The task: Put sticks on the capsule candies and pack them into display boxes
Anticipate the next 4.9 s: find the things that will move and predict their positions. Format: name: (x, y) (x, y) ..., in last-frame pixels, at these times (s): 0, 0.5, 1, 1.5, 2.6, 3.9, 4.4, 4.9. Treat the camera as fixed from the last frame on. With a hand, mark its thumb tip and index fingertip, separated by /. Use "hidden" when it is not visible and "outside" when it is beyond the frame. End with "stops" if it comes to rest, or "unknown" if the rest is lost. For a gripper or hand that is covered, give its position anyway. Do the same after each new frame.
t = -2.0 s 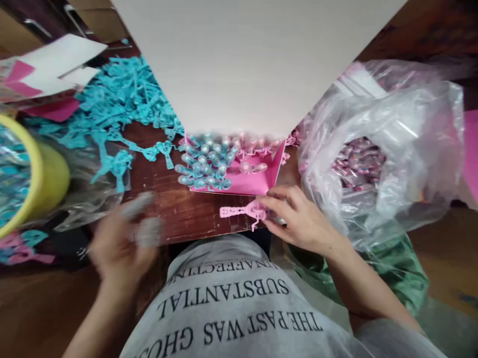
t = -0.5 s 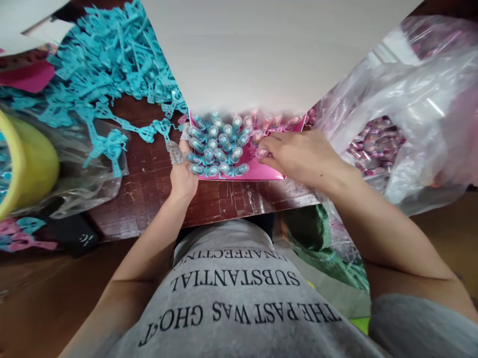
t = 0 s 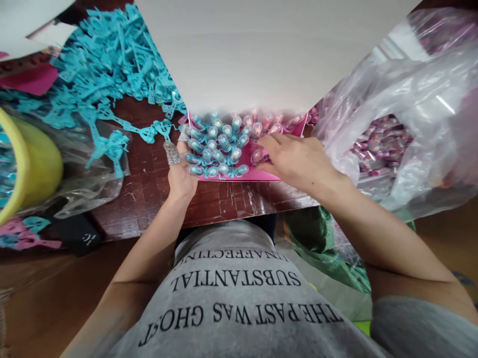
pink plastic sticks: hidden hidden hidden hidden hidden (345, 199) (313, 203) (310, 192)
clear candy capsule with pink cap: hidden hidden hidden hidden hidden (374, 206) (332, 206) (321, 181)
left hand: (166, 139)/(201, 122) (220, 150)/(218, 111) (245, 127)/(258, 128) (249, 136)/(263, 121) unknown
right hand: (258, 158)/(260, 151) (257, 149)/(263, 122) (275, 157)/(272, 127) (267, 155)/(297, 111) (365, 164)/(367, 151) (371, 215)/(369, 205) (356, 210)/(339, 203) (368, 176)/(363, 169)

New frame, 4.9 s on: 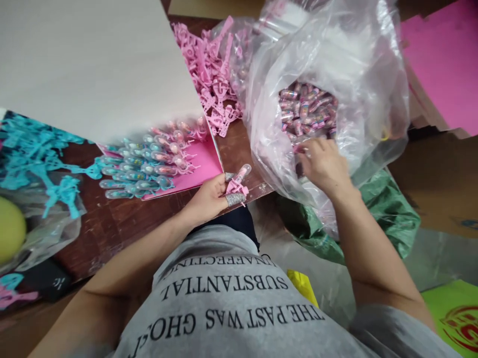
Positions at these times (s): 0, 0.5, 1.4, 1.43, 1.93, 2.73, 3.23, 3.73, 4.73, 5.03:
pink plastic sticks: (236, 187) (225, 200) (177, 217) (176, 217) (192, 186) hidden hidden hidden hidden hidden
clear candy capsule with pink cap: (243, 174) (238, 187) (189, 199) (185, 198) (202, 180) hidden hidden hidden hidden hidden
clear candy capsule with pink cap: hidden (240, 204) (190, 220) (186, 221) hidden hidden hidden hidden hidden hidden
clear candy capsule with pink cap: hidden hidden hidden hidden hidden hidden hidden (334, 122) (272, 178) (260, 163)
left hand: (247, 198)/(243, 187) (233, 211)/(232, 205) (182, 229)/(185, 205) (180, 232)/(186, 209) (171, 206)/(164, 186) (146, 168)/(149, 144) unknown
right hand: (299, 155)/(295, 149) (240, 210)/(228, 204) (186, 249)/(172, 189) (188, 256)/(166, 186) (186, 197)/(188, 191) (184, 177)/(185, 176) (293, 146)/(289, 143) (326, 131)/(325, 119) (307, 144)/(303, 139) (323, 127)/(325, 118)

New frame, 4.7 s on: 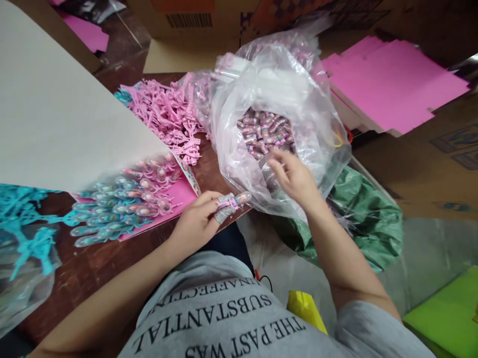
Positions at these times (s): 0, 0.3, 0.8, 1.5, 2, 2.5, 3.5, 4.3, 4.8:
pink plastic sticks: (225, 203) (220, 199) (210, 204) (197, 215) (203, 177) (205, 184) hidden hidden hidden
clear candy capsule with pink cap: (241, 199) (227, 187) (217, 189) (216, 204) (230, 167) (225, 168) (165, 174) hidden hidden
clear candy capsule with pink cap: hidden (284, 148) (228, 201) (218, 211) hidden hidden hidden hidden hidden
left hand: (225, 210)/(233, 207) (232, 209)/(230, 201) (224, 217)/(220, 213) (198, 219)/(199, 218) (161, 176)/(171, 174) (139, 188)/(149, 187) (130, 205)/(147, 203) (213, 132)/(203, 131) unknown
right hand: (267, 163)/(266, 157) (283, 144)/(284, 136) (236, 205)/(222, 197) (228, 202)/(219, 203) (211, 182)/(212, 166) (215, 185)/(217, 155) (166, 176)/(164, 167) (167, 172)/(168, 168) (257, 142)/(256, 137)

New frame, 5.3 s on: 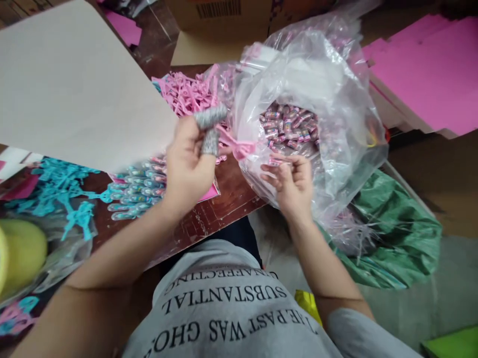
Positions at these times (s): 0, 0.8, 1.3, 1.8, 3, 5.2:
pink plastic sticks: (236, 145) (251, 204) (249, 202) (238, 198) (207, 197) hidden
clear candy capsule with pink cap: (279, 162) (260, 195) (260, 199) (246, 187) (220, 192) hidden
left hand: (227, 138)/(223, 126) (249, 210)/(256, 206) (236, 209)/(248, 207) (251, 210)/(244, 197) (210, 206)/(201, 195) (219, 137)/(223, 135)
right hand: (282, 162)/(286, 156) (263, 200)/(257, 187) (254, 201)/(258, 201) (293, 147)/(297, 143) (214, 202)/(207, 188) (315, 101)/(314, 83)

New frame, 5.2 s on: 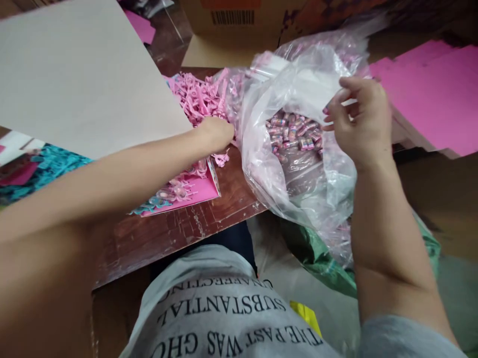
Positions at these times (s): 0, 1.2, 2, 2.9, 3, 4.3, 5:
pink plastic sticks: hidden (253, 206) (240, 214) (216, 211) (213, 216) (208, 214) hidden
clear candy capsule with pink cap: (334, 103) (262, 207) (250, 201) (229, 201) (226, 206) (232, 213) (201, 181)
left hand: (224, 143)/(228, 141) (243, 204)/(243, 210) (250, 225)/(247, 212) (228, 223)/(225, 216) (224, 230)/(224, 223) (201, 242)/(205, 234) (168, 203)/(180, 205)
right hand: (320, 117)/(320, 99) (270, 210)/(261, 202) (285, 163)/(284, 159) (239, 222)/(230, 214) (239, 227)/(226, 217) (215, 233)/(198, 227) (200, 185)/(207, 184)

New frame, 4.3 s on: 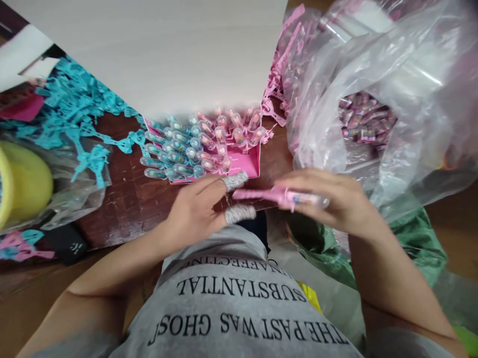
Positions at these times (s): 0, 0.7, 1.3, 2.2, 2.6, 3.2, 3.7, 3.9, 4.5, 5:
clear candy capsule with pink cap: (310, 200) (247, 153) hidden hidden hidden hidden hidden hidden hidden hidden
pink plastic sticks: hidden hidden hidden hidden (299, 164) (278, 193) (259, 203) (253, 208) (237, 199) (233, 201)
clear candy capsule with pink cap: hidden hidden hidden hidden (386, 139) (295, 190) (271, 199) (263, 206) (253, 190) (250, 196)
clear candy capsule with pink cap: hidden hidden hidden hidden hidden hidden hidden (278, 221) (259, 207) (253, 209)
left hand: (258, 223)/(256, 214) (210, 172)/(223, 177) (270, 213)/(283, 213) (284, 150)/(282, 145) (295, 170)/(307, 152) (283, 210)/(289, 193) (254, 205)/(265, 207) (244, 206)/(255, 196) (249, 213)/(247, 201) (236, 210)/(236, 208)
right hand: (278, 217)/(258, 208) (247, 157)/(253, 157) (260, 157)/(250, 149) (337, 126)/(337, 120) (372, 148)/(380, 134) (303, 195)/(292, 179) (281, 205)/(268, 194) (268, 210)/(261, 205) (259, 213)/(255, 200) (251, 215)/(250, 206)

